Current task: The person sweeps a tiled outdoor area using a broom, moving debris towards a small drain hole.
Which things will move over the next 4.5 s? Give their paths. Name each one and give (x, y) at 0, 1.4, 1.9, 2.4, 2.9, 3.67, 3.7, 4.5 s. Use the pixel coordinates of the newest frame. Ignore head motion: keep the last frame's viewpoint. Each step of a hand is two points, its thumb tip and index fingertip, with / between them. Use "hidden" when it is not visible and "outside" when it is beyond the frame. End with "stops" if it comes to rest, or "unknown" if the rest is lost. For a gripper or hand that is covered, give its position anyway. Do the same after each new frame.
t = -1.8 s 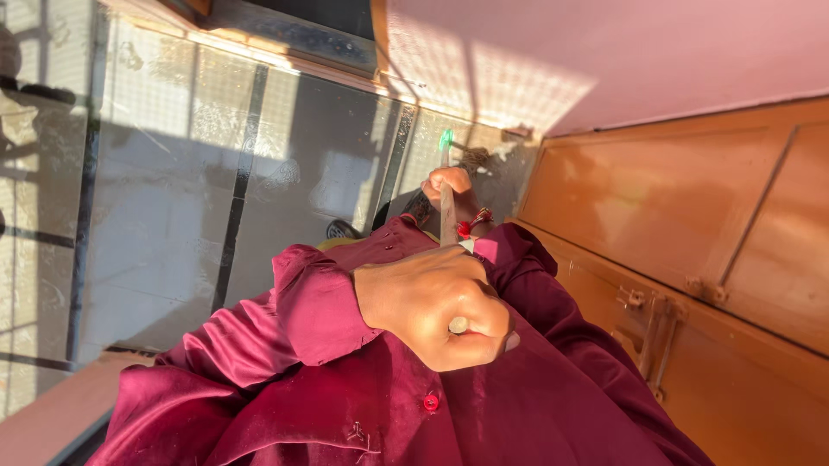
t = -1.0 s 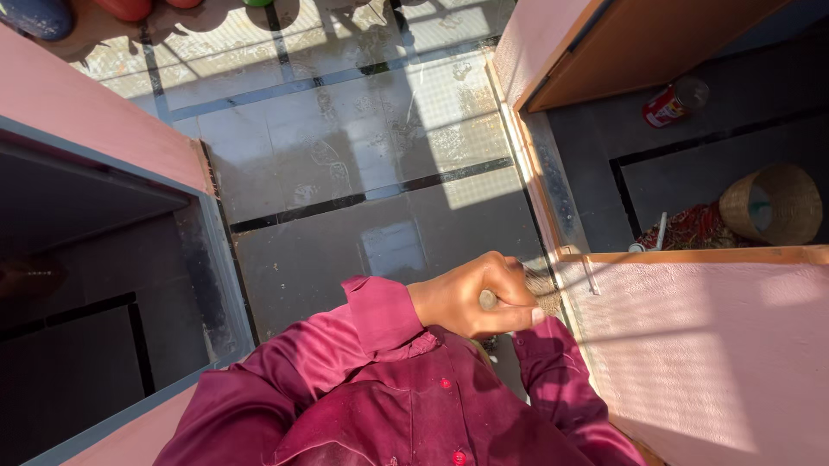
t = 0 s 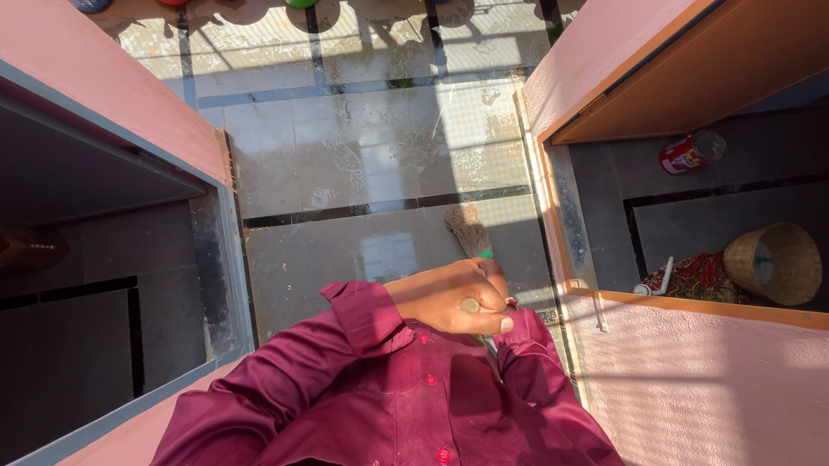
string mop with wooden handle: (484, 259) (543, 135) (528, 119) (514, 14) (521, 50) outside outside outside
left hand: (506, 327)/(463, 315) (617, 128)/(565, 126) (646, 31)/(599, 44) outside outside outside outside outside
right hand: (507, 305)/(473, 282) (497, 167)/(509, 174) (506, 138)/(515, 150) (475, 68)/(489, 73) (494, 119)/(502, 124) outside outside outside

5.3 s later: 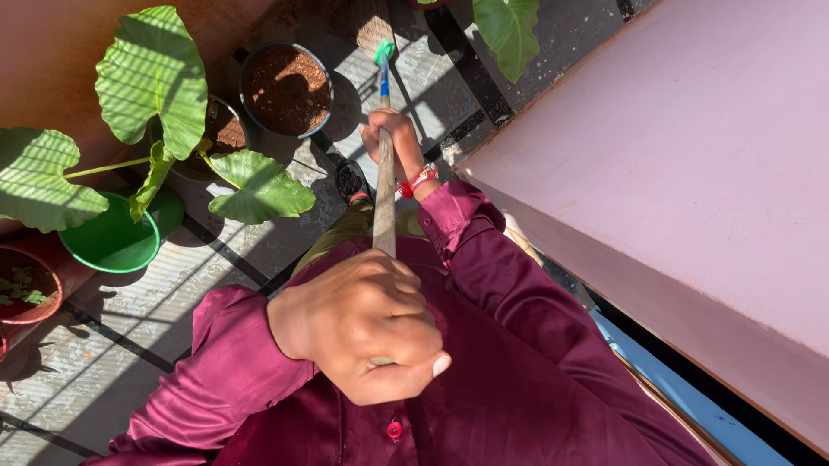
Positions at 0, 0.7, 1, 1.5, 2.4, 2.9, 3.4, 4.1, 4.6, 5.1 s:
string mop with wooden handle: (386, 140) (370, 83) (356, 67) (304, 105) (436, 171) (423, 261) (452, 282) outside (387, 408) (382, 365)
left hand: (434, 357)/(379, 346) (389, 291)/(363, 285) (369, 273)/(331, 271) (328, 244)/(268, 280) (420, 262)/(381, 276) (445, 413)/(402, 446) (434, 411)/(416, 431) outside outside outside
right hand: (363, 130)/(384, 136) (352, 88)/(371, 90) (345, 66)/(363, 70) (300, 124)/(316, 119) (417, 158)/(434, 165) (391, 224)/(406, 223) (433, 244)/(445, 243) (305, 397)/(313, 388) (383, 330)/(393, 325) (372, 296)/(386, 293)

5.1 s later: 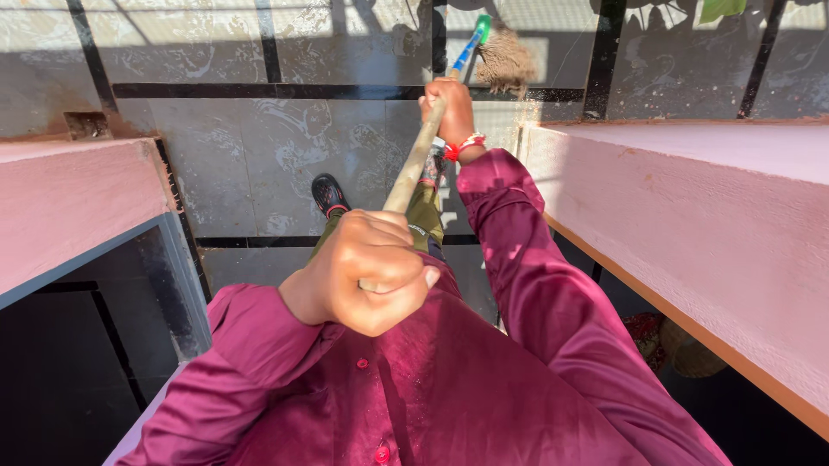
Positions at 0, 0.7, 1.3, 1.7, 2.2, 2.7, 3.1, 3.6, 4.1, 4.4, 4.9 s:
string mop with wooden handle: (437, 110) (279, 145) (356, 144) (265, 151) (222, 154) (202, 88) outside outside outside outside outside
left hand: (429, 277)/(367, 281) (175, 305)/(112, 356) (321, 248)/(258, 292) (365, 347)/(325, 360) (127, 378)/(104, 354) (60, 237)/(39, 233) outside outside outside outside outside
right hand: (423, 103)/(443, 107) (295, 142)/(309, 137) (355, 136)/(377, 137) (278, 148)/(290, 138) (272, 127)/(289, 128) (265, 74)/(276, 94) (145, 25)/(167, 44) outside/(27, 76) (46, 67)/(85, 75) (122, 71)/(150, 82) outside

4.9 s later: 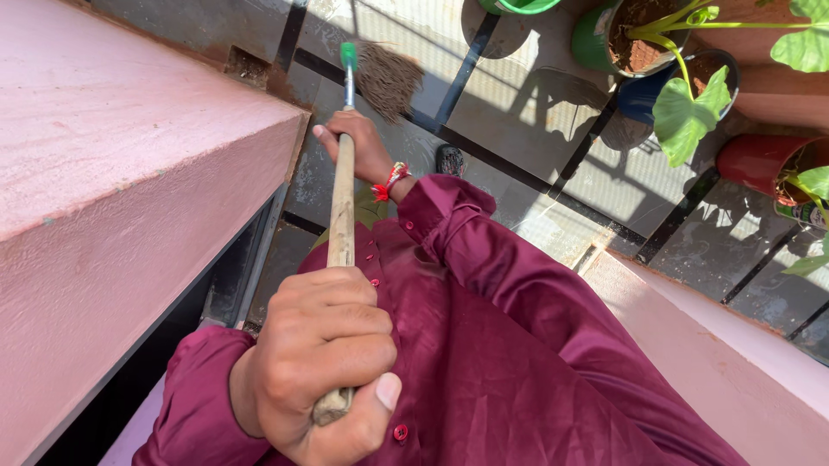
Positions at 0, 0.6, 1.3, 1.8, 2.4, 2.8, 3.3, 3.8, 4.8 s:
string mop with wooden handle: (346, 145) (332, 170) (500, 229) (475, 315) (532, 382) (455, 391) (321, 414) (426, 422) outside
left hand: (377, 394)/(354, 374) (384, 440)/(354, 414) (466, 378)/(454, 359) outside outside outside outside outside outside
right hand: (316, 131)/(335, 142) (307, 155)/(328, 158) (469, 188)/(475, 205) (411, 243)/(419, 247) (499, 316)/(500, 324) (427, 305)/(433, 313) (299, 325)/(311, 323) (411, 345)/(417, 347) (406, 379)/(412, 378)

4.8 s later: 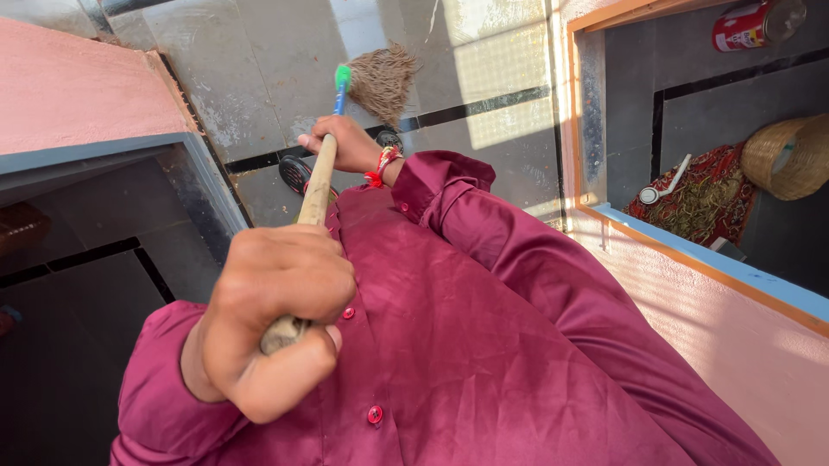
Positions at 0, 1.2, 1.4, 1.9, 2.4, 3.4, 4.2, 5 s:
string mop with wooden handle: (328, 145) (269, 152) (226, 168) (254, 253) (376, 248) (160, 396) (50, 331) (45, 291)
left hand: (317, 343)/(292, 325) (135, 295)/(96, 251) (92, 339)/(50, 318) (202, 432)/(162, 465) (282, 375)/(278, 387) outside outside outside
right hand: (301, 143)/(325, 148) (307, 144)/(322, 142) (254, 144)/(267, 135) (244, 215)/(265, 215) (376, 199)/(386, 204) (205, 343)/(218, 331) (137, 263)/(149, 250) (161, 272)/(174, 261)

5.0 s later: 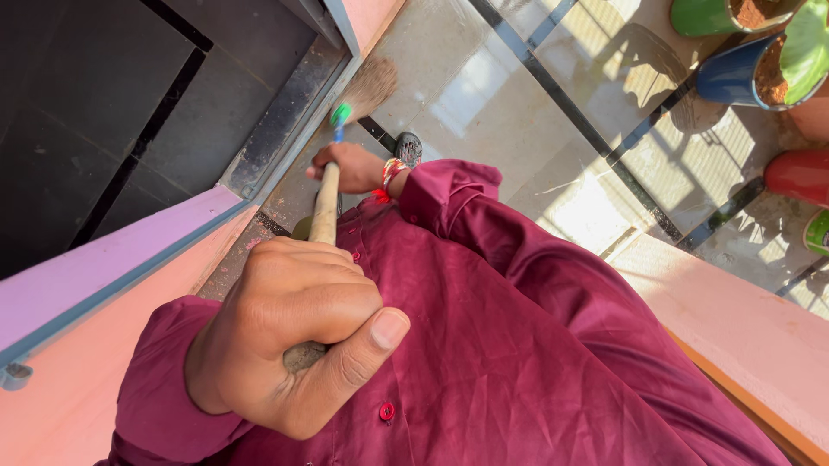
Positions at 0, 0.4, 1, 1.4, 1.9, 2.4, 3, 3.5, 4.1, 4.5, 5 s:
string mop with wooden handle: (332, 172) (343, 183) (398, 130) (318, 199) (360, 256) (426, 294) (508, 345) (524, 375) (665, 326) (712, 323) (759, 338)
left hand: (399, 324)/(341, 346) (429, 325)/(359, 336) (424, 281)/(364, 295) (340, 356)/(283, 374) outside/(254, 432) (398, 385)/(364, 356) (560, 416)/(553, 378) (585, 438)/(592, 406) (817, 370)/outside outside outside
right hand: (310, 175)/(318, 172) (327, 195)/(331, 185) (381, 123)/(394, 129) (307, 184)/(319, 180) (367, 214)/(378, 219) (417, 249)/(421, 255) (470, 306)/(468, 301) (487, 330)/(480, 334) (585, 292)/(592, 289) (640, 272)/(629, 276) (695, 277)/(687, 298)

